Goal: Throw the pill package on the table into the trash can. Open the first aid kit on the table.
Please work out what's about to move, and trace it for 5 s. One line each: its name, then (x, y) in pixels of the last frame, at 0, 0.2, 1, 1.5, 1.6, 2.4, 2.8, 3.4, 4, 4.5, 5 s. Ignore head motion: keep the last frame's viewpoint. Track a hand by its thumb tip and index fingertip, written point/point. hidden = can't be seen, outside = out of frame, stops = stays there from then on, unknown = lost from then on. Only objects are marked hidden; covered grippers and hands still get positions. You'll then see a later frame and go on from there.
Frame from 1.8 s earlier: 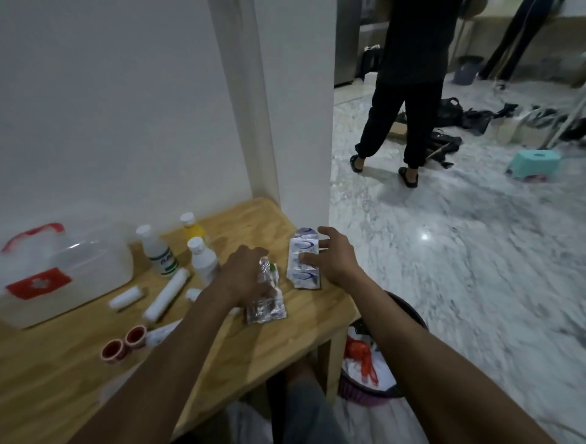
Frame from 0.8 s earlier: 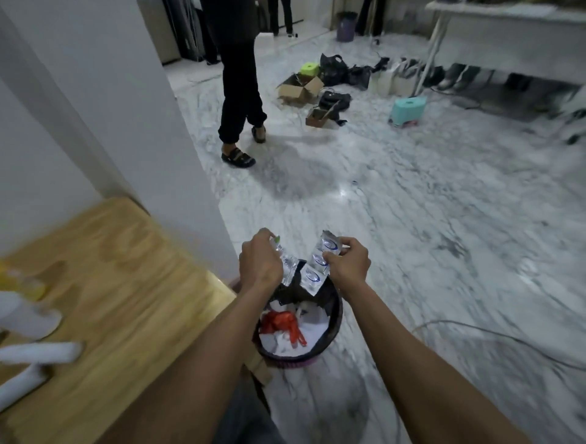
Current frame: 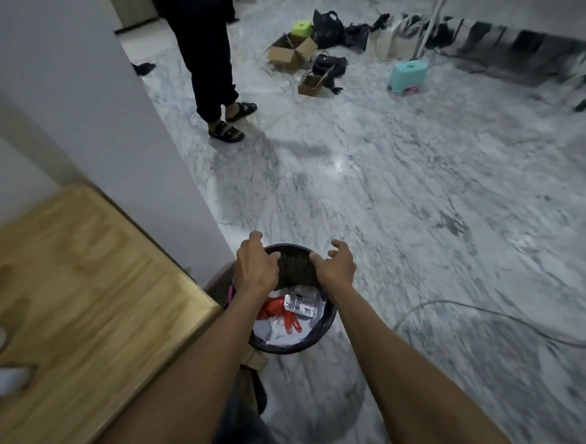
left hand: (276, 251)/(258, 233) (272, 238)/(251, 219) outside unknown
right hand: (312, 252)/(333, 242) (309, 238)/(326, 229) outside outside outside outside outside outside outside outside unknown

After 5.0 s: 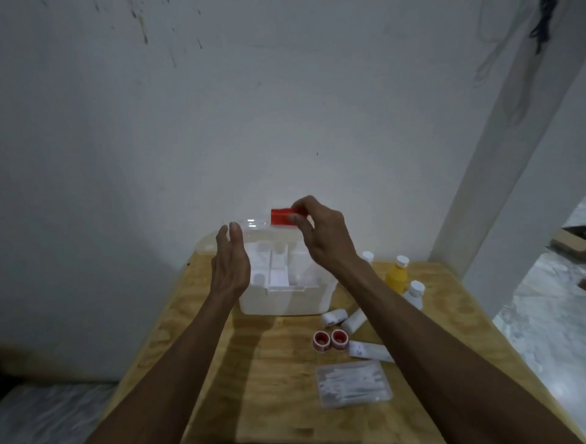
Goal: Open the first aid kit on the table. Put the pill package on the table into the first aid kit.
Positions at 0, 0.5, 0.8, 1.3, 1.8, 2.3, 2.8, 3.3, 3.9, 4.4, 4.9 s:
clear case of cotton swabs: (353, 384) (353, 384) (353, 384) (353, 384) (353, 384) (341, 384) (339, 377) (304, 258) (298, 270) (299, 278) (298, 283)
left hand: (233, 223)/(229, 224) (274, 248)/(251, 235) (274, 250)/(251, 236) (274, 250)/(252, 237) (274, 255)/(254, 241) (272, 259)/(258, 252) stops
right hand: (293, 213)/(295, 211) (292, 166)/(297, 162) (296, 170)/(298, 161) (296, 177)/(299, 165) (304, 208)/(305, 196) (339, 398)/(321, 355) (320, 383)/(307, 332) (292, 235)/(309, 220) (292, 275)/(301, 258) (300, 266)/(302, 264) (286, 242)/(299, 257)

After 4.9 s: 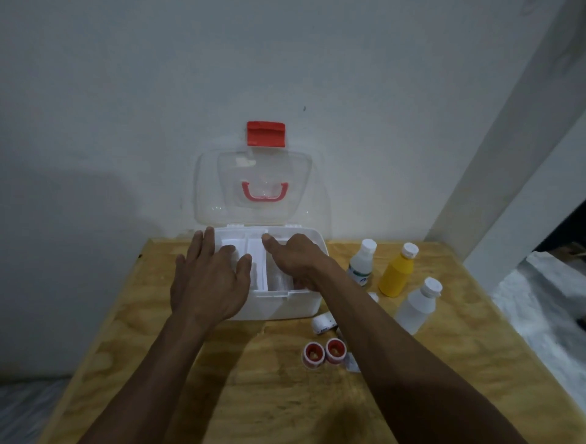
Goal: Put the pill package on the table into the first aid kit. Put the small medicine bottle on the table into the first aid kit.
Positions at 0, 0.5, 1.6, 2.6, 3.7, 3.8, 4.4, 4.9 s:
red and white tape roll: (314, 353) (314, 353) (314, 353) (315, 354) (212, 242) (212, 240) (216, 248) (213, 247)
red and white tape roll: (336, 350) (336, 350) (336, 350) (336, 351) (238, 234) (236, 233) (229, 243) (231, 241)
left hand: (249, 256)/(233, 246) (248, 256)/(232, 245) (241, 248)/(229, 239) (318, 370)/(318, 360) (215, 244)/(210, 239) (218, 243)/(214, 239) stops
right hand: (265, 231)/(282, 246) (259, 234)/(268, 251) (272, 223)/(281, 248) (336, 352)/(333, 357) (235, 235)/(238, 231) (231, 237)/(233, 230) (225, 241)/(229, 234) (238, 235)/(234, 225)

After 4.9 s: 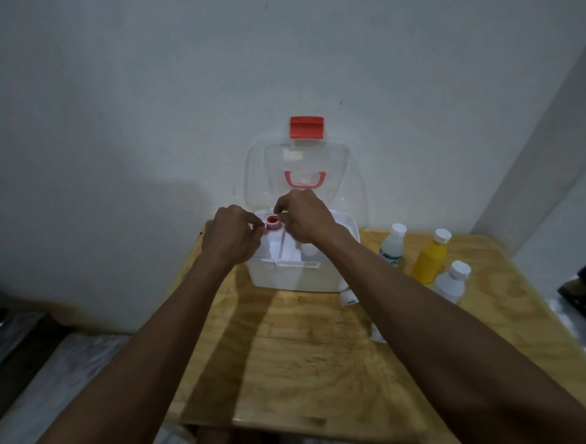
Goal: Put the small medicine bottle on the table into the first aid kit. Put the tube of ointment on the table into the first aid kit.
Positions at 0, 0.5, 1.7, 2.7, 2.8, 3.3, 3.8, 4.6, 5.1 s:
short white gauze roll: (349, 298) (349, 298) (326, 294) hidden hidden hidden (271, 252) stops
long white wrapped roll: (378, 333) (378, 333) (379, 310) (290, 239) (290, 239) (296, 231) stops
long white wrapped roll: (393, 300) (393, 300) (393, 300) (393, 300) (393, 300) (393, 300) (404, 292) (389, 297) (309, 224)
long white wrapped roll: (438, 329) (438, 329) hidden hidden hidden hidden (424, 321) (423, 315) (357, 220)
left hand: (262, 225)/(260, 220) (308, 254)/(303, 241) (331, 306)/(327, 288) (266, 235)/(258, 236) (267, 236)/(259, 236) (307, 257)/(300, 247) (403, 296)/(398, 284) (384, 306)/(385, 285) (315, 218)/(305, 179)
right hand: (279, 215)/(276, 208) (364, 240)/(354, 234) (370, 305)/(376, 279) (287, 227)/(297, 212) (290, 227)/(298, 214) (356, 244)/(352, 235) (429, 318)/(430, 318) (425, 310)/(421, 286) (357, 218)/(359, 181)

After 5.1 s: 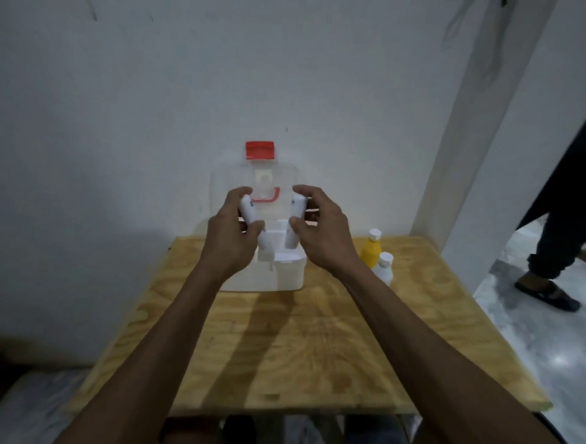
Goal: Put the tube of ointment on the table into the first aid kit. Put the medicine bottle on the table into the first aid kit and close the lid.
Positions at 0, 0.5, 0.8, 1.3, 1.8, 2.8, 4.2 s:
long white wrapped roll: (255, 224) (263, 240) (265, 247) (264, 249) stops
long white wrapped roll: (296, 220) (285, 240) (278, 250) (277, 255) stops
bottle with green label: (338, 244) (338, 244) (338, 244) (338, 244) (338, 244) hidden (271, 204)
plain white bottle: (384, 268) (384, 268) (384, 268) (384, 268) (384, 268) (384, 268) (298, 212)
left hand: (262, 221)/(252, 189) (266, 245)/(269, 235) (265, 248)/(269, 237) (267, 253)/(267, 236) (272, 251)/(270, 234) (353, 244)/(337, 213) (276, 189)/(273, 183)
right hand: (295, 218)/(294, 189) (285, 242)/(281, 231) (283, 253)/(276, 233) (284, 253)/(273, 232) (288, 250)/(275, 231) (381, 262)/(390, 241) (294, 203)/(300, 195)

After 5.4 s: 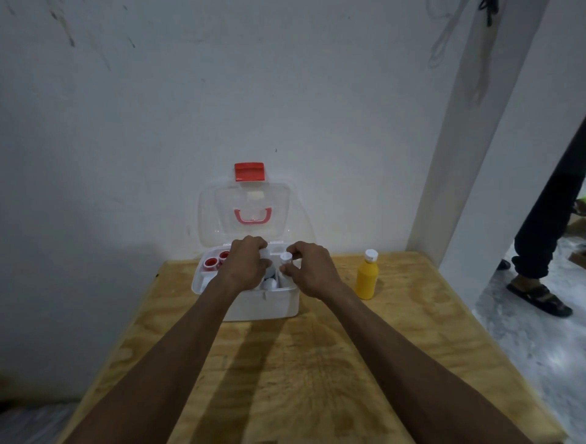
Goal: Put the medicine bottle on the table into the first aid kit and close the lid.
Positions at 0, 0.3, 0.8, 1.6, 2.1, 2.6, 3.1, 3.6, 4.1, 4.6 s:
first aid kit with clear lid and red latch: (250, 271) (250, 271) (250, 271) (250, 271) (250, 271) (250, 271) (250, 271) (250, 272) (245, 274) (246, 286)
yellow bottle with white cap: (367, 276) (367, 276) (359, 287) (276, 236) (275, 255) (276, 257) (276, 257) (276, 257) (276, 257) hidden
left hand: (267, 260)/(265, 243) (250, 249)/(244, 238) (240, 268)/(236, 259) (241, 271)/(236, 258) (239, 271)/(236, 257) (239, 272)/(235, 258) (240, 271)/(237, 257) (240, 271)/(237, 256) (222, 255)/(197, 234) (216, 267)/(222, 255)
right hand: (282, 263)/(287, 250) (329, 243)/(329, 224) (363, 260)/(360, 246) (277, 210)/(277, 196) (273, 250)/(273, 233) (273, 243)/(276, 227) (271, 180)/(272, 163) (254, 165)/(265, 164) (253, 199)/(254, 201) (255, 288)/(256, 279)

